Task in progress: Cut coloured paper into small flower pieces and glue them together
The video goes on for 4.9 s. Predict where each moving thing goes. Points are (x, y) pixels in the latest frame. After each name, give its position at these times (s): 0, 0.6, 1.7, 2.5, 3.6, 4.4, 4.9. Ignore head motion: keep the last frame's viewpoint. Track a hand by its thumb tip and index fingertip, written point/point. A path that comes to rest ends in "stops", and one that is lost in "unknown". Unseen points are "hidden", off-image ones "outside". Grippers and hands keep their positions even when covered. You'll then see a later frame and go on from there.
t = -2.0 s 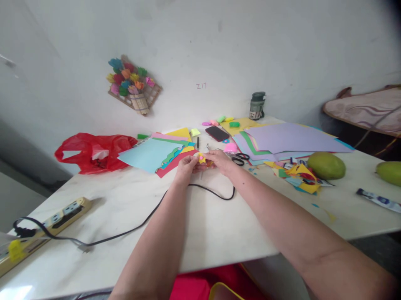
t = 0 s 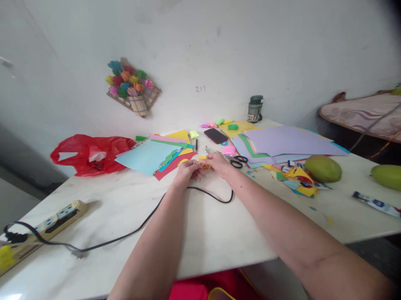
left hand: (202, 164)/(200, 167) (202, 164)/(199, 167) (201, 164)/(198, 166) (198, 158)/(194, 166) stops

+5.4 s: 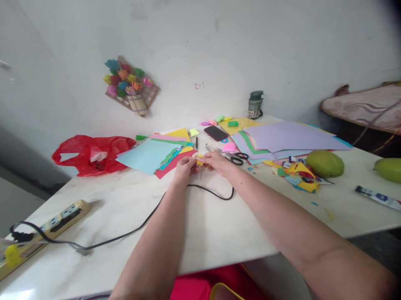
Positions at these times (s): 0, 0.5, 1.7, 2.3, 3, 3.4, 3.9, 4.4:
right hand: (196, 158)/(202, 162) (197, 159)/(202, 161) (202, 151)/(205, 155) (201, 156)/(203, 158) (201, 158)/(202, 160) stops

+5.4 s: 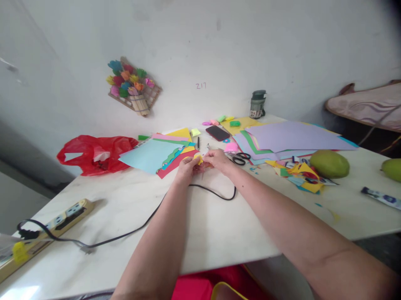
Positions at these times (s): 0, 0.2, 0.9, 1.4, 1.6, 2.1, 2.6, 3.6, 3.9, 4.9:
left hand: (201, 157)/(200, 161) (201, 157)/(200, 161) (202, 157)/(202, 161) (202, 156)/(201, 161) (200, 154)/(200, 159) (199, 155)/(199, 160) (201, 155)/(199, 162) (202, 156)/(201, 161) (202, 156)/(200, 161) (195, 151)/(199, 159)

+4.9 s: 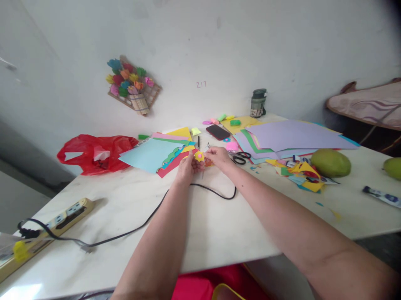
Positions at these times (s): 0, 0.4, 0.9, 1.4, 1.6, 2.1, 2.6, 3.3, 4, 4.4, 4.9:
left hand: (195, 150)/(200, 159) (202, 160)/(202, 160) (203, 157)/(203, 159) (202, 159)/(202, 159) (200, 157)/(203, 157) (199, 154)/(203, 157) (199, 153)/(203, 155) (197, 153)/(202, 154) (197, 154)/(200, 154) (199, 155)/(202, 155) (200, 156)/(201, 157)
right hand: (204, 154)/(205, 157) (204, 154)/(206, 157) (206, 151)/(203, 147) (201, 154)/(198, 151) (200, 154)/(198, 152) (200, 155)/(198, 154) (200, 155)/(197, 153) (200, 154)/(196, 149) (201, 158)/(195, 152) stops

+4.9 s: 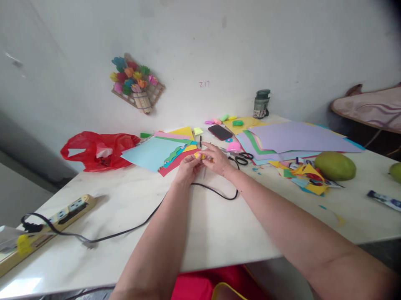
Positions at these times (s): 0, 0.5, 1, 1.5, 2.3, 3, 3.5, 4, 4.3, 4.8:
small yellow paper flower with pink centre: (200, 156) (201, 157) (206, 157) (206, 156) (206, 158) (205, 157) (205, 157) (205, 157) (205, 155) (222, 135)
left hand: (202, 156)/(203, 156) (204, 157)/(203, 158) (203, 157)/(204, 160) (206, 159)/(205, 161) (206, 159)/(205, 162) (206, 160)/(204, 163) (206, 159)/(204, 163) (206, 160)/(204, 164) (203, 156)/(202, 160) (202, 143)/(199, 148)
right hand: (205, 160)/(197, 154) (206, 160)/(197, 155) (204, 152)/(208, 157) (206, 148)/(208, 155) (201, 154)/(207, 159) (200, 155)/(206, 159) (201, 156)/(207, 160) (202, 154)/(207, 158) (203, 154)/(209, 157) (220, 135)/(222, 137)

